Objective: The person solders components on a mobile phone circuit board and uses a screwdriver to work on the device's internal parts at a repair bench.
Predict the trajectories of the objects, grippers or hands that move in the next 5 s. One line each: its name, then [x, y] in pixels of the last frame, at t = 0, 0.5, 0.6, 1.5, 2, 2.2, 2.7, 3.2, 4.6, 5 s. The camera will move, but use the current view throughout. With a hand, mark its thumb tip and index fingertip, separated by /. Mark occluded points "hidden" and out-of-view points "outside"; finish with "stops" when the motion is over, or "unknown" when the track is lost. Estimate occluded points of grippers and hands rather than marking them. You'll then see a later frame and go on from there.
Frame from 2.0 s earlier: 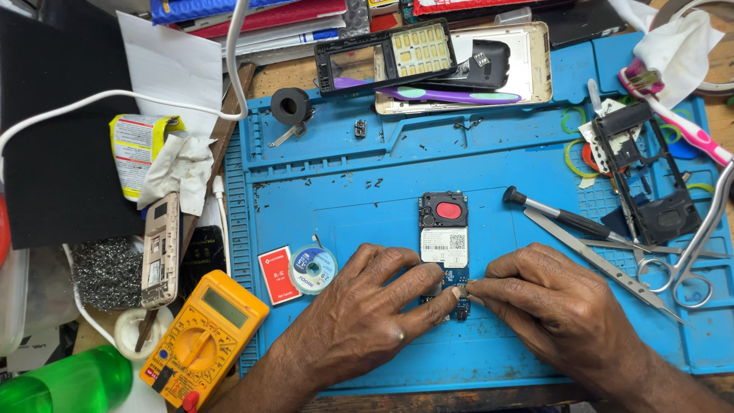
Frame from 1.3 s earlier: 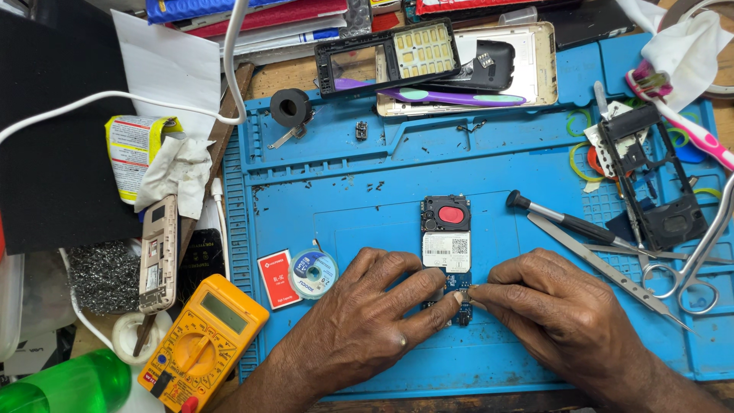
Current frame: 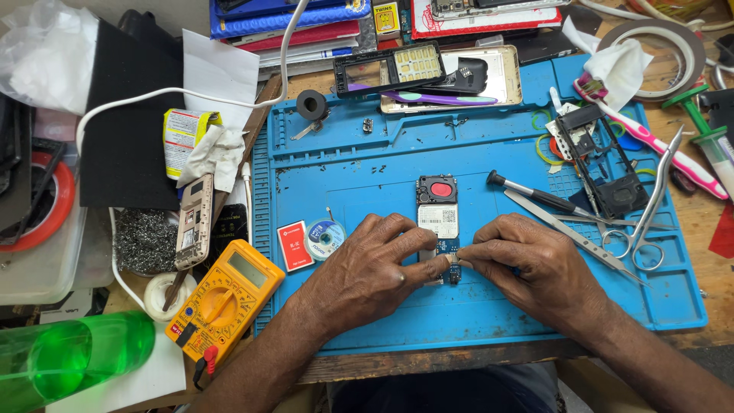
phone circuit board with red speaker: [438, 228] [438, 230] [438, 230] [438, 230] [437, 232] [437, 233] [438, 236] [440, 239] [421, 222] [457, 237]
left hand: [421, 281]/[447, 263] [421, 281]/[450, 265] [422, 281]/[450, 265] [421, 281]/[448, 265] [424, 283]/[448, 266] [425, 285]/[444, 270] [425, 283]/[445, 270] [431, 289]/[451, 273] [407, 267]/[440, 250] [445, 285]/[465, 277]
right hand: [472, 268]/[467, 254] [474, 271]/[466, 255] [474, 271]/[466, 256] [473, 269]/[469, 256] [473, 270]/[467, 257] [473, 272]/[466, 259] [473, 274]/[467, 262] [479, 271]/[471, 259] outside unknown

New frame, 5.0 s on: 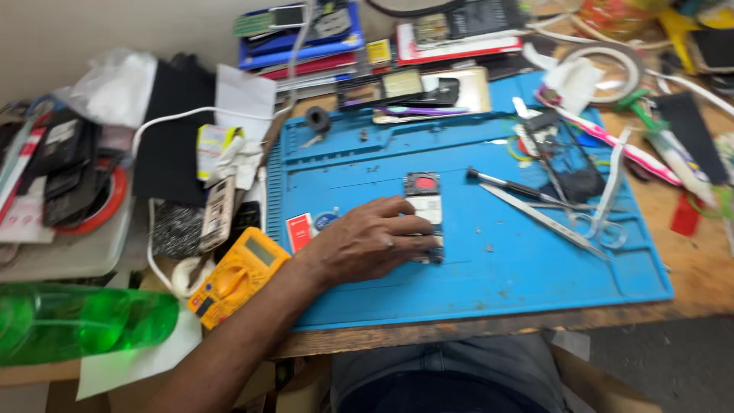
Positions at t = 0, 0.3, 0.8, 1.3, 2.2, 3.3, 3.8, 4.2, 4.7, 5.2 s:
yellow soldering iron: outside outside [587, 311] [535, 287] [534, 285] [531, 286] stops

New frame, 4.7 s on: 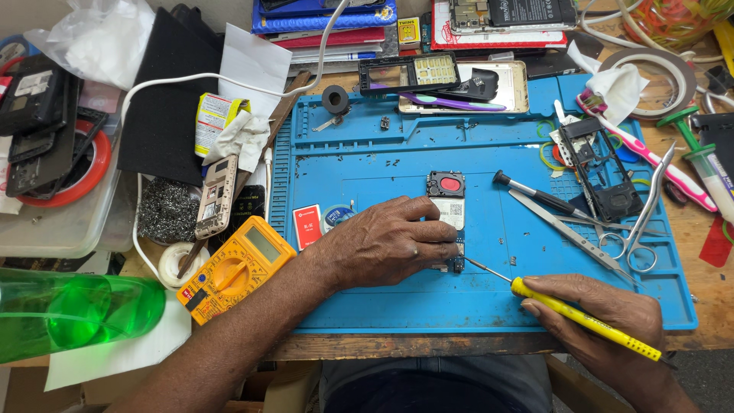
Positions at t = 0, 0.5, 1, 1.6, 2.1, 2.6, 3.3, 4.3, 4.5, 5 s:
phone circuit board with red speaker: [447, 220] [447, 220] [448, 220] [447, 222] [446, 222] [447, 222] [445, 223] [454, 213] [458, 209] [472, 215]
yellow soldering iron: [570, 312] [569, 312] [568, 314] [567, 316] [562, 319] [577, 315] [605, 308] [612, 288] [596, 302] [568, 290]
left hand: [439, 268]/[457, 252] [440, 268]/[457, 252] [439, 268]/[457, 252] [439, 275]/[455, 258] [440, 275]/[456, 258] [439, 274]/[458, 256] [439, 284]/[456, 226] [437, 279]/[454, 216] [450, 269]/[456, 233] [460, 276]/[477, 170]
right hand: [529, 309]/[531, 278] [528, 309]/[530, 278] [527, 311]/[528, 280] [525, 316]/[526, 283] [523, 319]/[522, 283] [538, 308]/[540, 278] [566, 292]/[561, 273] [563, 277]/[555, 253] [552, 286]/[550, 264] [527, 285]/[544, 238]

